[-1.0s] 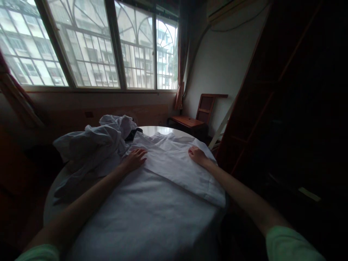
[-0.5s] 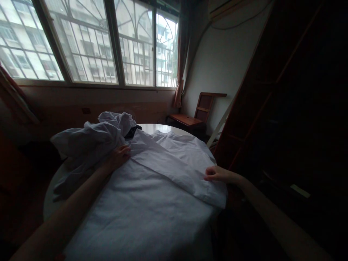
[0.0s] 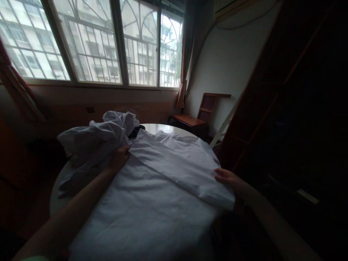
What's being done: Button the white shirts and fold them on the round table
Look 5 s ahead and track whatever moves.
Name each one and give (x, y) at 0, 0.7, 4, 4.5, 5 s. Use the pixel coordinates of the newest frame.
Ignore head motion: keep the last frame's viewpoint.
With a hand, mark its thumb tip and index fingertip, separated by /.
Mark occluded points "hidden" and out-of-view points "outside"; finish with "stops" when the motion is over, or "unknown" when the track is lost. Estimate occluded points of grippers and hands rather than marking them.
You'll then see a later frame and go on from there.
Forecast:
white long-sleeved shirt: (159, 185) (160, 188) (167, 188) (165, 193) (163, 189)
left hand: (128, 153)/(131, 152) (129, 155)/(134, 150) (146, 131)/(145, 135) (148, 136)/(147, 133) (143, 156)/(142, 146)

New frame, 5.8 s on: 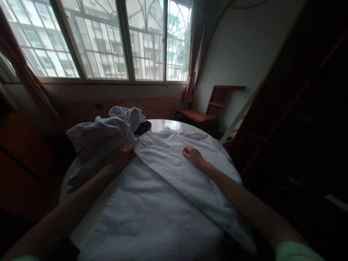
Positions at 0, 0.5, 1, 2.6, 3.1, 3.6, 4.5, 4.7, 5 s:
left hand: (134, 153)/(134, 154) (133, 154)/(135, 155) (135, 154)/(137, 154) (134, 154)/(137, 155) (132, 154)/(138, 152) (132, 155)/(139, 152) (153, 140)/(153, 138) stops
right hand: (184, 152)/(183, 152) (184, 153)/(184, 154) (159, 134)/(159, 134) (150, 129)/(150, 130) unknown

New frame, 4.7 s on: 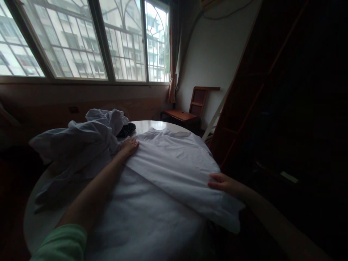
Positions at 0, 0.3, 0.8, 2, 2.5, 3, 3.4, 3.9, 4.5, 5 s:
left hand: (138, 143)/(137, 140) (139, 143)/(137, 142) (139, 142)/(137, 142) (138, 146)/(139, 143) (139, 152)/(144, 153) (120, 193)/(126, 171) (119, 192)/(125, 176) (117, 198)/(123, 193) (117, 198)/(120, 200) (114, 203)/(117, 208)
right hand: (206, 183)/(212, 186) (216, 193)/(222, 197) (230, 196)/(233, 199) (179, 169)/(172, 167) (185, 163)/(177, 161) (195, 159)/(189, 156) (205, 151)/(204, 151) (203, 152)/(200, 150) (179, 135)/(179, 133) (181, 131)/(182, 129)

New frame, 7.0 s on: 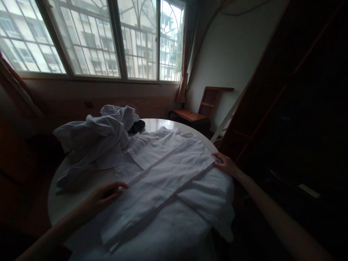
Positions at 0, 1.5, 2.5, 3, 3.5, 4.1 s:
left hand: (122, 192)/(126, 189) (125, 175)/(127, 177) (136, 149)/(138, 145) (147, 141)/(154, 139) (148, 140)/(145, 143) (150, 139)/(151, 138)
right hand: (215, 162)/(210, 156) (216, 155)/(216, 158) (209, 155)/(207, 154) (224, 184)/(225, 185) (207, 157)/(206, 156) (205, 146)/(206, 137)

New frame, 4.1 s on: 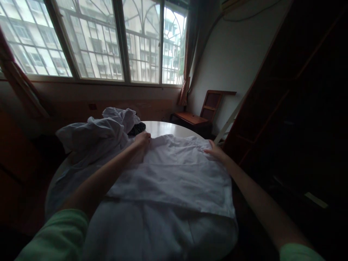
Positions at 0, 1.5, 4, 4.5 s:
white long-sleeved shirt: (163, 190) (147, 181) (143, 181) (143, 183)
right hand: (204, 150)/(205, 141) (152, 184)/(149, 173) (222, 159)/(224, 156) (215, 197)/(206, 197)

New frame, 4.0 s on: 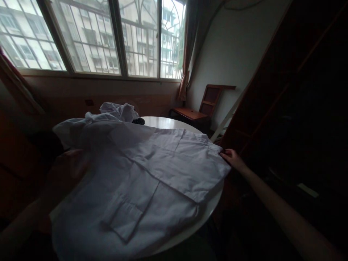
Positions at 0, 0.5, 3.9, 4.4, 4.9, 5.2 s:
white long-sleeved shirt: (144, 174) (144, 176) (143, 158) stops
left hand: (91, 161)/(90, 151) (137, 253)/(144, 232) (69, 173)/(72, 175) unknown
right hand: (221, 153)/(224, 150) (214, 188)/(206, 189) (217, 154)/(216, 157) (208, 147)/(211, 150) (205, 148)/(206, 147) (165, 153)/(162, 150)

